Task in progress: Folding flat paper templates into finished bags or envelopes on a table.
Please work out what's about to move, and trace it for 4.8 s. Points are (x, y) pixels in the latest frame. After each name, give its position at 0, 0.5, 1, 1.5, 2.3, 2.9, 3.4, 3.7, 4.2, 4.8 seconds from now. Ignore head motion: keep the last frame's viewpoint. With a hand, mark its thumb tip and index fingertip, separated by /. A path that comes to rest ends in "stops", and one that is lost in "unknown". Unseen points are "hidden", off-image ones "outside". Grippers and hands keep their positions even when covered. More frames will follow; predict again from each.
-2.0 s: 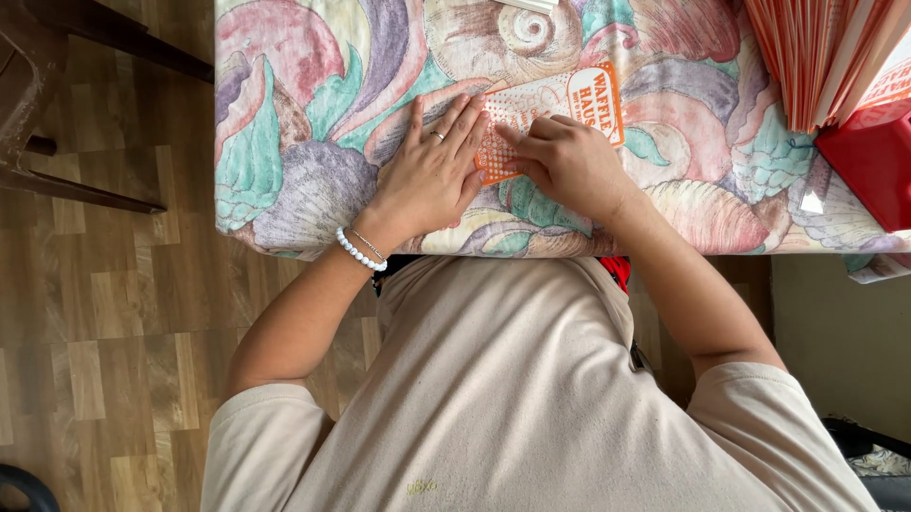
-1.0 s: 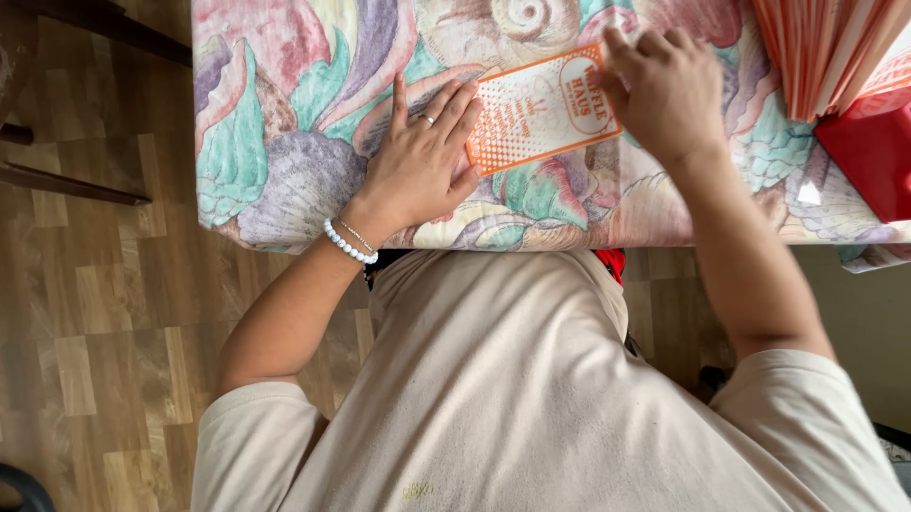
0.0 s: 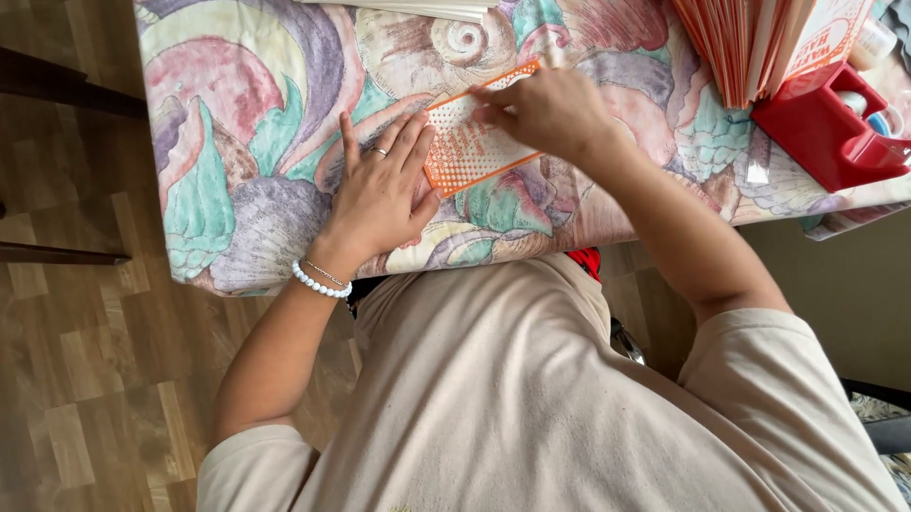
folded orange Waffle Haus paper bag: (491, 128) (480, 134) outside outside (832, 6) stops
left hand: (442, 191)/(432, 128) (440, 193)/(439, 138) (412, 168)/(369, 89) (404, 158)/(356, 83) (364, 24)/outside outside outside outside outside outside
right hand: (474, 117)/(476, 91) (461, 116)/(456, 79) outside outside outside outside outside outside outside outside

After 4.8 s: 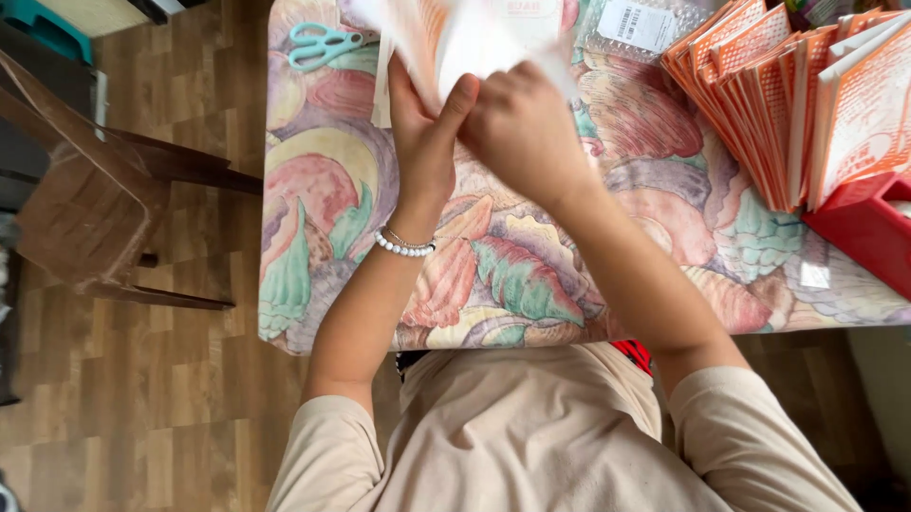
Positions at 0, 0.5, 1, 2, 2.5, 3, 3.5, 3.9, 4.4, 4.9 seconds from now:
flat printed paper bag template: (470, 40) (512, 191) (490, 214) (493, 209) (507, 199) (505, 209) (514, 224) (505, 227) (499, 219) (496, 219)
left hand: (465, 76)/(413, 29) (450, 186)/(447, 182) (431, 210)/(423, 208) (421, 203)/(427, 199) (428, 199)/(432, 183) (432, 198)/(436, 195) (454, 224)/(424, 178) (429, 218)/(428, 197) (425, 219)/(420, 203) (411, 211)/(407, 231)
right hand: (468, 110)/(479, 130) (553, 214)/(619, 143) (543, 207)/(570, 183) (561, 206)/(582, 166) (562, 205)/(577, 183) (562, 207)/(626, 175) (566, 203)/(585, 216) (573, 209)/(592, 208) (559, 214)/(572, 213) (557, 213)/(571, 206)

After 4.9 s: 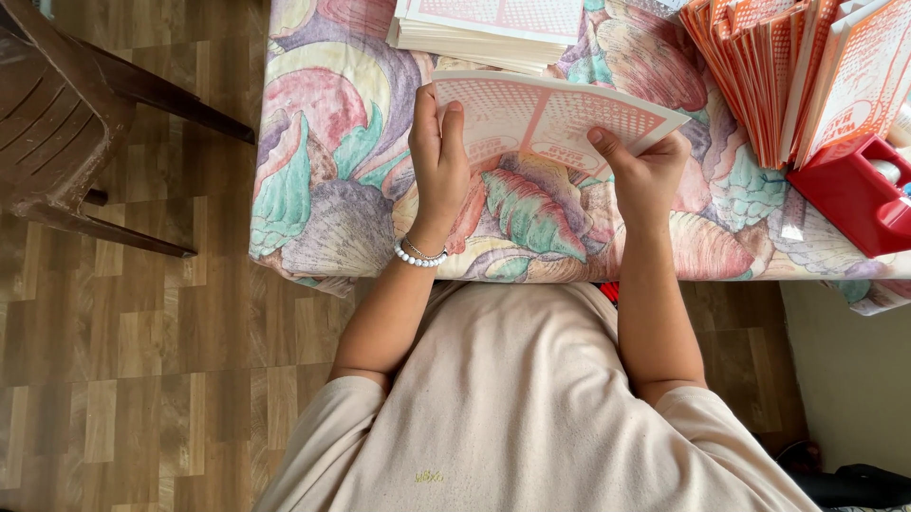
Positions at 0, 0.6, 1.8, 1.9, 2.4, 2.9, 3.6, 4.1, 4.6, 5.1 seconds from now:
flat printed paper bag template: (538, 121) (539, 115) (508, 105) (507, 102) (511, 103) (504, 103) (544, 192) (546, 195) (519, 191) (522, 190)
left hand: (453, 105)/(446, 127) (454, 103)/(456, 117) (417, 95)/(421, 117) (416, 94)/(421, 116) (424, 101)/(429, 116) (430, 98)/(437, 108) (462, 164)/(451, 128) (464, 140)/(476, 128) (436, 133)/(447, 135) (435, 141)/(458, 128)
right hand: (590, 128)/(603, 124) (598, 136)/(676, 71) (606, 75)/(623, 63) (607, 72)/(620, 64) (591, 92)/(604, 83) (517, 70)/(541, 27) (535, 112)/(531, 123) (522, 121)/(515, 131) (568, 114)/(564, 115) (565, 119)/(563, 120)

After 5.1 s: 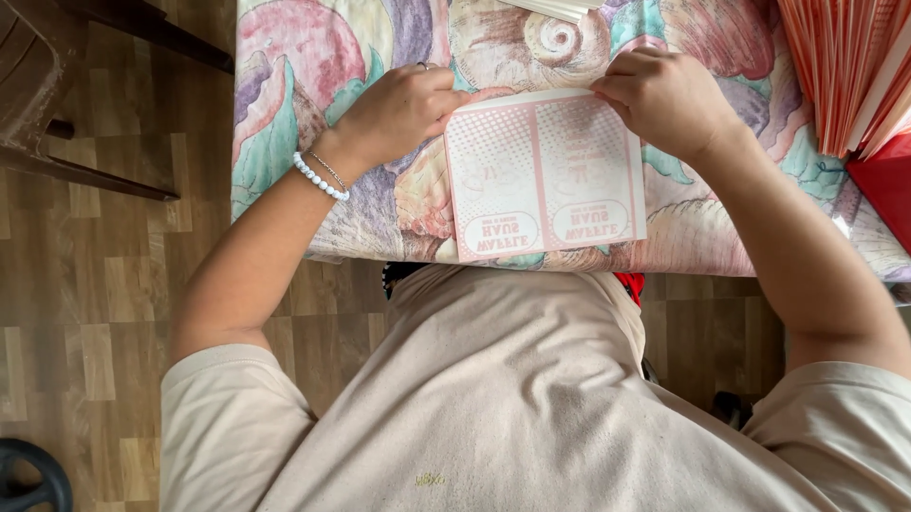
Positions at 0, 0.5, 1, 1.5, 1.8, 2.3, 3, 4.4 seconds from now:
left hand: (444, 110)/(473, 96) (454, 113)/(474, 111) (460, 107)/(446, 128) (457, 106)/(492, 101) (465, 115)/(454, 125) (465, 113)/(476, 111) (425, 100)/(424, 105) (488, 142)/(519, 97)
right hand: (599, 89)/(597, 90) (608, 94)/(613, 117) (584, 104)/(589, 98) (532, 112)/(526, 116) (517, 110)/(529, 120) (528, 113)/(524, 115) (506, 116)/(499, 107) (543, 101)/(555, 113)

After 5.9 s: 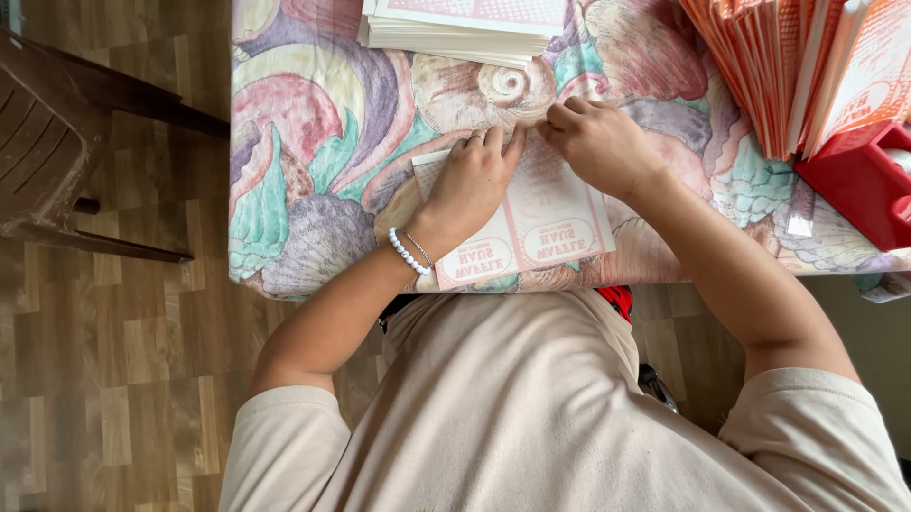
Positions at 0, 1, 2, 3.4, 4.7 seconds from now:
flat printed paper bag template: (510, 203) (510, 206) (512, 202) (505, 210) (521, 152)
left hand: (492, 159)/(514, 133) (512, 163)/(535, 127) (520, 161)/(550, 124) (513, 140)/(524, 125) (419, 170)/(441, 167)
right hand: (555, 134)/(546, 129) (567, 123)/(580, 138) (592, 120)/(595, 142) (661, 127)/(645, 86) (552, 157)/(585, 128)

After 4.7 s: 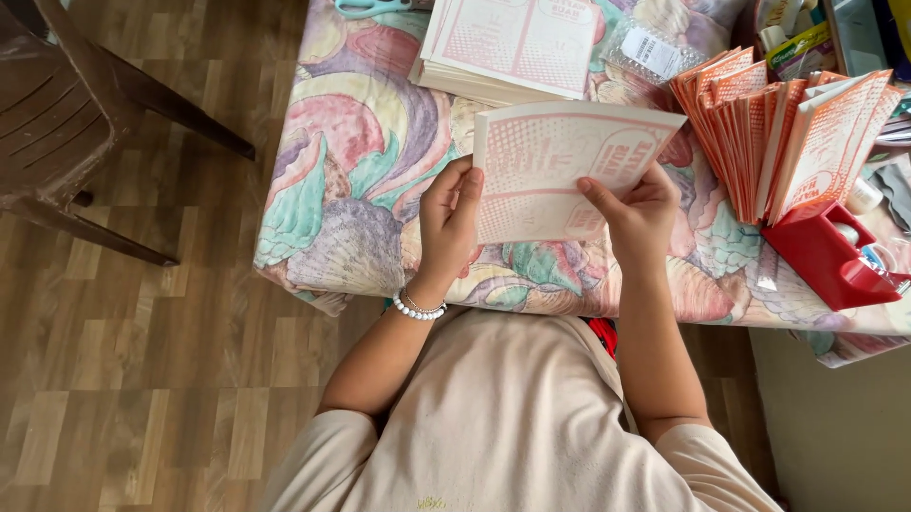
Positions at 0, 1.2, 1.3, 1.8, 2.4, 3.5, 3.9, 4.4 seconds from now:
flat printed paper bag template: (558, 171) (508, 215) (508, 220) (515, 223) (546, 207) (543, 225) (545, 234) (561, 220)
left hand: (477, 170)/(493, 171) (461, 178)/(463, 155) (469, 175)/(470, 158) (485, 173)/(483, 158) (471, 158)/(469, 146) (464, 170)/(467, 166) (480, 182)/(487, 183) (500, 186)/(499, 157)
right hand: (579, 182)/(608, 162) (503, 164)/(519, 163) (504, 168)/(520, 166) (519, 175)/(525, 172) (650, 173)/(651, 117) (657, 188)/(656, 176) (679, 221)/(677, 125) (526, 188)/(527, 171)

